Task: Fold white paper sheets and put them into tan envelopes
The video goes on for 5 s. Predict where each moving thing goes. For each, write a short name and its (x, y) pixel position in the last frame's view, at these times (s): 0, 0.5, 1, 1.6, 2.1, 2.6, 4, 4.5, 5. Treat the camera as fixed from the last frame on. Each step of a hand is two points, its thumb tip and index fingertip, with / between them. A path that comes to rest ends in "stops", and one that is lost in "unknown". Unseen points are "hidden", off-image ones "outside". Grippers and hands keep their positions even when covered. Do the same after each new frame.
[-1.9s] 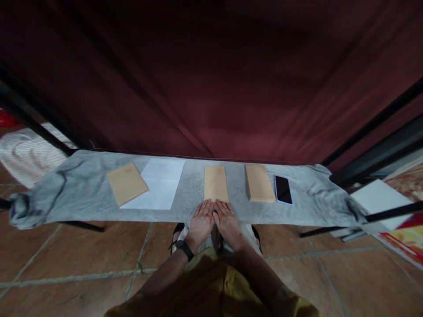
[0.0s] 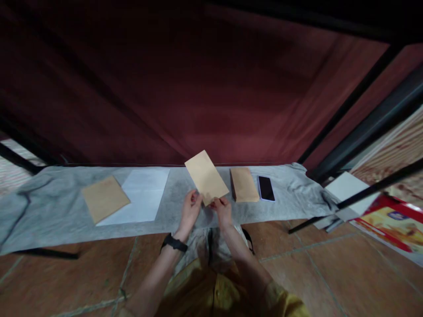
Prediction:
tan envelope: (206, 177) (207, 193) (206, 191) (206, 193) (206, 193) (213, 188) (243, 184) stops
left hand: (203, 196)/(200, 193) (204, 208)/(200, 203) (204, 212)/(204, 205) (200, 219)/(199, 210) (199, 211)/(198, 206) (210, 205)/(205, 202) (239, 199)/(239, 192) (238, 203)/(242, 195) (203, 206)/(203, 197)
right hand: (213, 199)/(212, 203) (210, 211)/(207, 213) (208, 222)/(207, 210) (220, 215)/(218, 208) (221, 208)/(219, 207) (226, 201)/(229, 203) unknown

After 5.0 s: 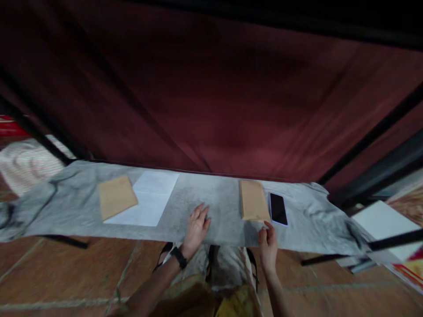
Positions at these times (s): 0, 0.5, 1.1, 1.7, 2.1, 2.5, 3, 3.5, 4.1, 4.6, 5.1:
white paper sheet: (148, 198) (144, 197) (193, 217) (201, 217) (205, 209) stops
left hand: (207, 219)/(207, 209) (154, 221)/(154, 218) (218, 233)/(223, 221) (227, 245)/(231, 233) (209, 230)/(208, 218) (217, 221)/(219, 213) (201, 217)/(199, 207) (208, 219)/(213, 207) (195, 207)/(193, 197) (194, 224)/(195, 210) (180, 239)/(190, 234)

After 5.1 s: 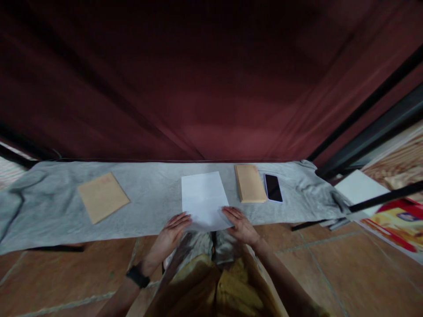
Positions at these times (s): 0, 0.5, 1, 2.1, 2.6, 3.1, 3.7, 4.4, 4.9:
white paper sheet: (205, 200) (202, 210) (203, 205) (200, 194) stops
left hand: (183, 230)/(193, 223) (180, 232)/(188, 222) (182, 226)/(189, 225) (183, 202)/(182, 206) (184, 199)/(182, 204) (184, 198)/(182, 202) (185, 199)/(181, 200) (193, 199)/(192, 191) (201, 207)/(197, 195)
right hand: (229, 229)/(221, 212) (231, 220)/(224, 218) (227, 216)/(223, 216) (220, 195)/(221, 198) (219, 193)/(223, 195) (219, 191)/(224, 191) (208, 195)/(210, 187) (199, 205)/(199, 194) (203, 204)/(202, 193)

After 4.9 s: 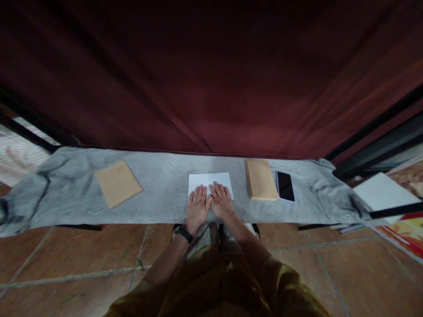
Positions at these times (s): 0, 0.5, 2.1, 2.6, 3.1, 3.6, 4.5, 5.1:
white paper sheet: (210, 187) (210, 187) (214, 198) (213, 199) (213, 202) (213, 192) stops
left hand: (209, 200)/(205, 188) (198, 201)/(193, 189) (196, 214)/(209, 203) (197, 214)/(208, 205) (198, 221)/(206, 212) (201, 193)/(199, 200) (199, 191)/(198, 194) (199, 192)/(196, 192)
right hand: (211, 197)/(210, 187) (229, 196)/(232, 186) (227, 222)/(226, 221) (233, 205)/(226, 201) (233, 212)/(223, 209) (229, 196)/(228, 200) (229, 192)/(230, 195) (228, 190)/(231, 193)

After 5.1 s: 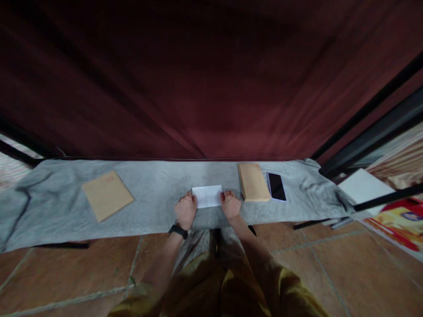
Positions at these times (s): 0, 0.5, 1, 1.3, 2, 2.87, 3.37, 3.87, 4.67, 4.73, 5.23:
white paper sheet: (207, 196) (207, 196) (208, 195) (207, 195) (208, 196) (209, 195) (208, 196) (207, 194) (207, 194) (207, 194) (207, 184)
left hand: (193, 198)/(190, 198) (211, 209)/(210, 198) (209, 209)/(210, 198) (205, 208)/(204, 196) (206, 200)/(201, 189) (206, 203)/(202, 190) (201, 200)/(196, 189) (207, 214)/(205, 202) (214, 206)/(210, 197) (215, 206)/(211, 197) (202, 186)/(204, 192)
right hand: (223, 194)/(225, 196) (223, 195)/(225, 196) (214, 199)/(215, 194) (211, 203)/(212, 193) (219, 203)/(221, 193) (209, 207)/(209, 197) (216, 210)/(220, 197) (216, 210)/(220, 197) (220, 197)/(217, 192) (220, 196)/(217, 191) (225, 196)/(223, 192)

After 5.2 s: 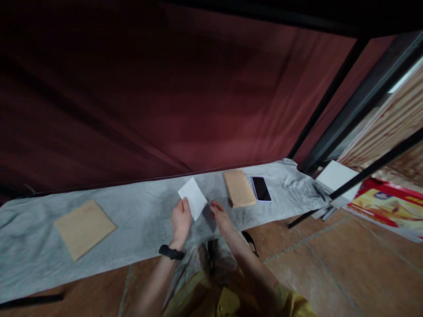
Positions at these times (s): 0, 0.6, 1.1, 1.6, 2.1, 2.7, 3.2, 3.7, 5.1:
white paper sheet: (192, 198) (193, 209) (194, 214) stops
left hand: (186, 201)/(191, 206) (179, 215)/(177, 215) (184, 223)/(177, 213) (182, 224)/(178, 215) (198, 218)/(198, 209) (193, 217)/(188, 207) (196, 220)/(186, 208) (192, 219)/(183, 208) (195, 236)/(196, 221)
right hand: (211, 207)/(211, 204) (207, 208)/(206, 210) (211, 209)/(208, 201) (199, 219)/(201, 207) (201, 219)/(201, 207) (202, 218)/(203, 206) (203, 216)/(203, 206) (204, 217)/(206, 206) (200, 222)/(199, 212)

